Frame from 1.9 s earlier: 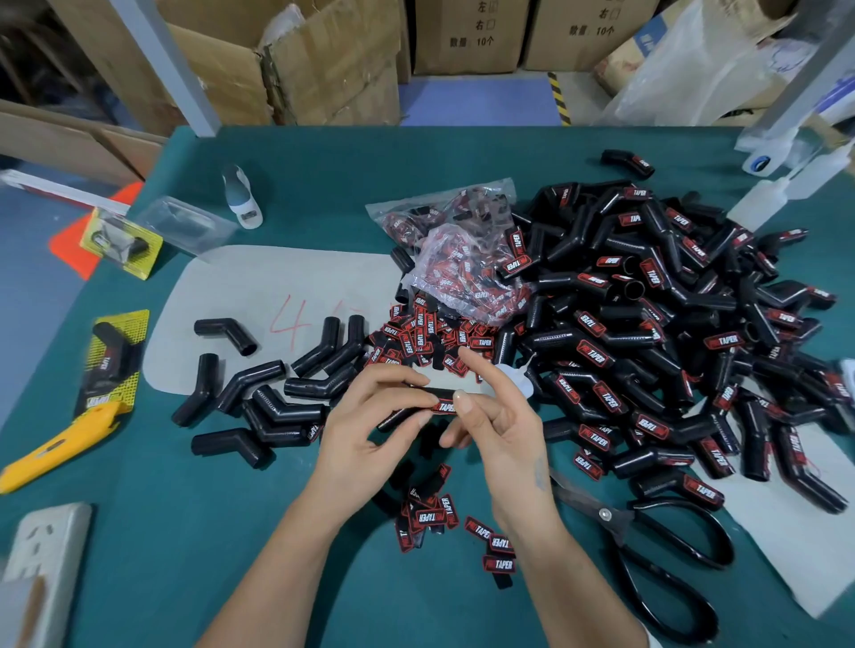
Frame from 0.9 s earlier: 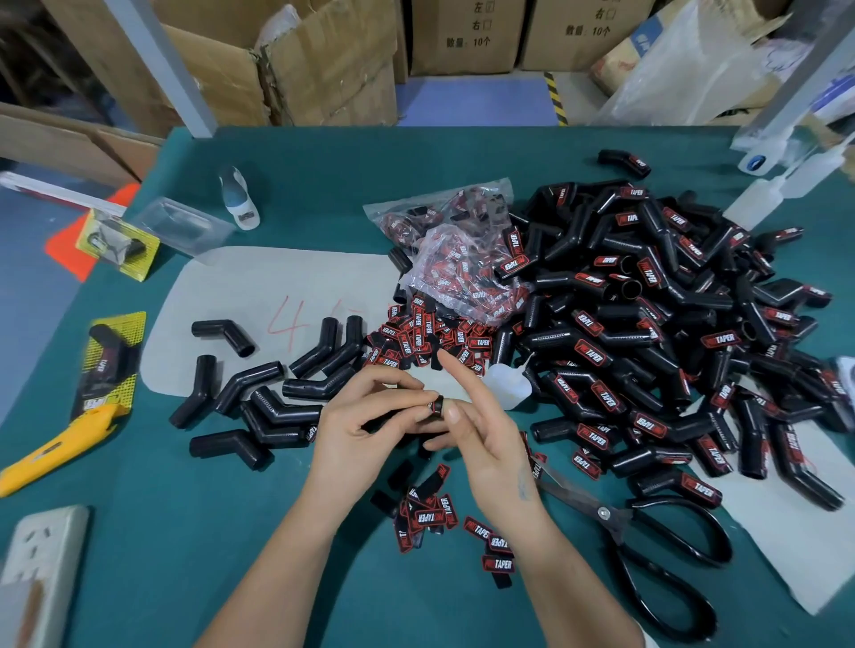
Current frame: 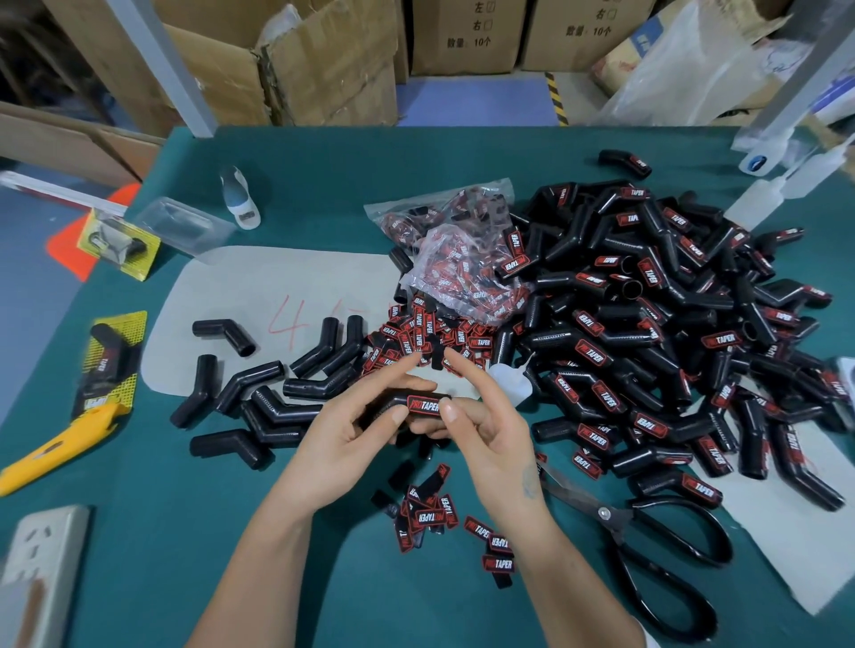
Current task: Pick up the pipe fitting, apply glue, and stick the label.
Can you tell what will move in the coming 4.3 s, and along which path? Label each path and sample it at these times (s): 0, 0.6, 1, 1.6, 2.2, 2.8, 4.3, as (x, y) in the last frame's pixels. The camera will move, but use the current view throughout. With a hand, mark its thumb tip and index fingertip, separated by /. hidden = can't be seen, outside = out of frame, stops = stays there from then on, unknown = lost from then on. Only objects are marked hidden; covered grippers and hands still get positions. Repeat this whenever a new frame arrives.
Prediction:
black elbow pipe fitting with red label: (405, 402) (427, 413) (421, 411) (422, 406) (413, 407) (579, 308) (570, 319)
black elbow pipe fitting: (351, 346) (351, 346) (351, 346) (351, 346) (351, 346) (354, 344) (399, 383)
white plastic glue squeeze bottle: (509, 385) (509, 385) (509, 385) (509, 385) (509, 385) (509, 385) (471, 401)
left hand: (403, 407)/(418, 357) (421, 428)/(421, 346) (427, 418)/(437, 378) (423, 416)/(419, 387) (411, 408)/(416, 393) (361, 367)/(372, 344) (424, 407)/(376, 325)
right hand: (445, 399)/(449, 348) (447, 406)/(475, 354) (457, 402)/(478, 348) (475, 393)/(482, 346) (463, 396)/(475, 350) (627, 342)/(645, 323) (470, 395)/(465, 363)

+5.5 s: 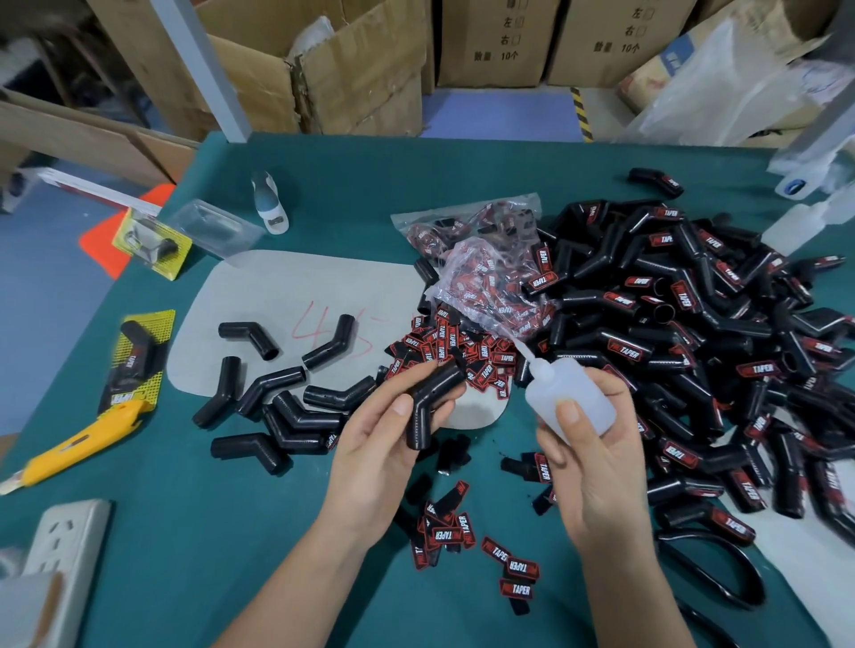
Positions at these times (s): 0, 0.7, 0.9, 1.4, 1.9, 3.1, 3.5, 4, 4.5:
white plastic glue squeeze bottle: (568, 397) (587, 421) (589, 423) (586, 423) stops
left hand: (406, 396)/(429, 364) (421, 396)/(426, 365) (424, 399)/(428, 370) (431, 402)/(434, 372) stops
right hand: (560, 400)/(567, 382) (583, 407)/(587, 390) (581, 408)/(590, 394) (575, 412)/(584, 395) (573, 411)/(583, 396) stops

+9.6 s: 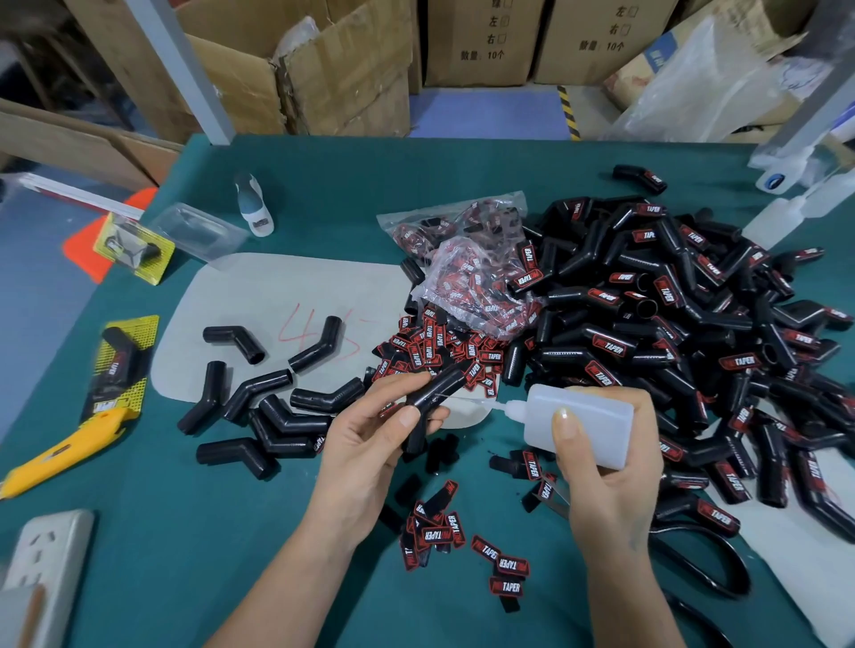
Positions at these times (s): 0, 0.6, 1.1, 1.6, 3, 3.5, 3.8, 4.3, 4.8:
white plastic glue squeeze bottle: (576, 425) (584, 424) (591, 422) stops
right hand: (564, 412)/(577, 398) (571, 412)/(590, 395) (578, 411)/(598, 395) stops

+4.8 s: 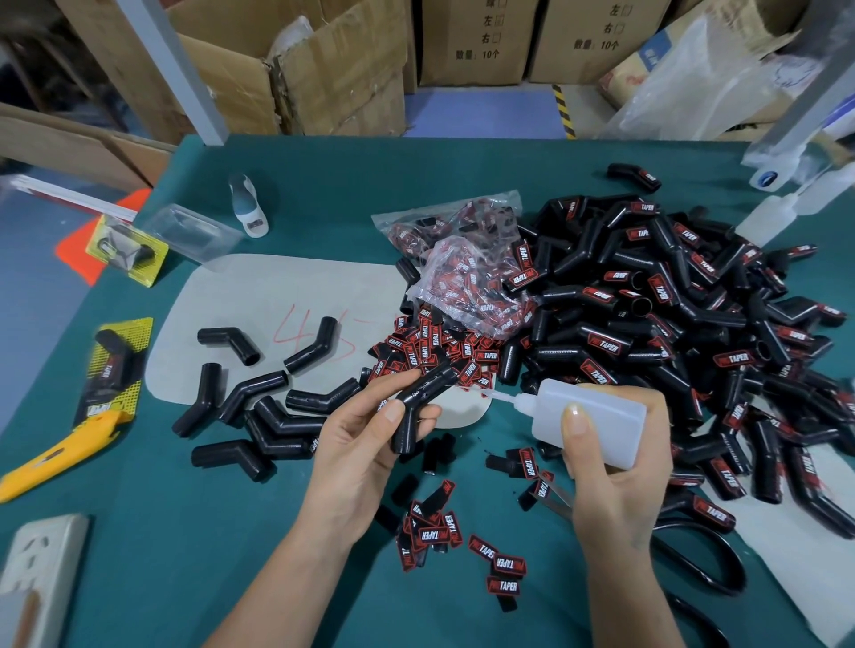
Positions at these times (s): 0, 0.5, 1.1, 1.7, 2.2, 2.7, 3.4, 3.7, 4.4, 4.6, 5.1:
white plastic glue squeeze bottle: (586, 422) (575, 426) (578, 425) (570, 427) (584, 425) (582, 427) (588, 426) (587, 427) (577, 428) stops
right hand: (577, 410)/(595, 392) (566, 412)/(584, 395) (566, 411)/(585, 394) (558, 414)/(577, 397) (571, 413)/(590, 394) (569, 412)/(592, 393) (575, 414)/(600, 394) (574, 413)/(599, 393) (564, 414)/(585, 396) stops

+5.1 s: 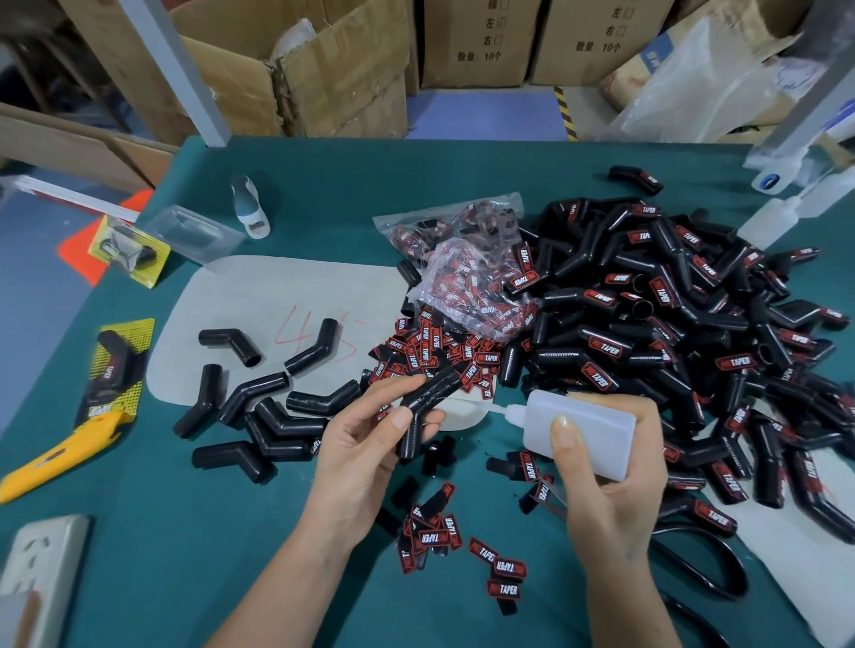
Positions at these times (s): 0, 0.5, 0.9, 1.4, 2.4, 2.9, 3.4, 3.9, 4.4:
black elbow pipe fitting: (421, 399) (420, 399) (408, 389) (378, 371) (365, 367) (365, 368) (371, 374) (389, 389) (408, 402)
white plastic glue squeeze bottle: (577, 433) (588, 428) (607, 413) (500, 410) (507, 408) stops
small red and black label: hidden hidden (431, 460) (431, 460) (428, 465) (414, 469) (416, 455) (435, 463) (440, 440)
left hand: (413, 408)/(421, 380) (413, 408)/(418, 379) (400, 396)/(403, 369) (383, 384)/(374, 347) (360, 373)/(345, 349) (361, 373)/(343, 347) (370, 378)/(363, 360) (382, 385)/(352, 331) (405, 402)/(391, 341)
right hand: (564, 418)/(585, 399) (575, 417)/(594, 399) (603, 400)/(608, 390) (486, 411)/(506, 409) (490, 499)/(436, 465) (424, 459)/(421, 460) (425, 466)/(423, 446) (439, 454)/(442, 445) (438, 445)/(447, 434)

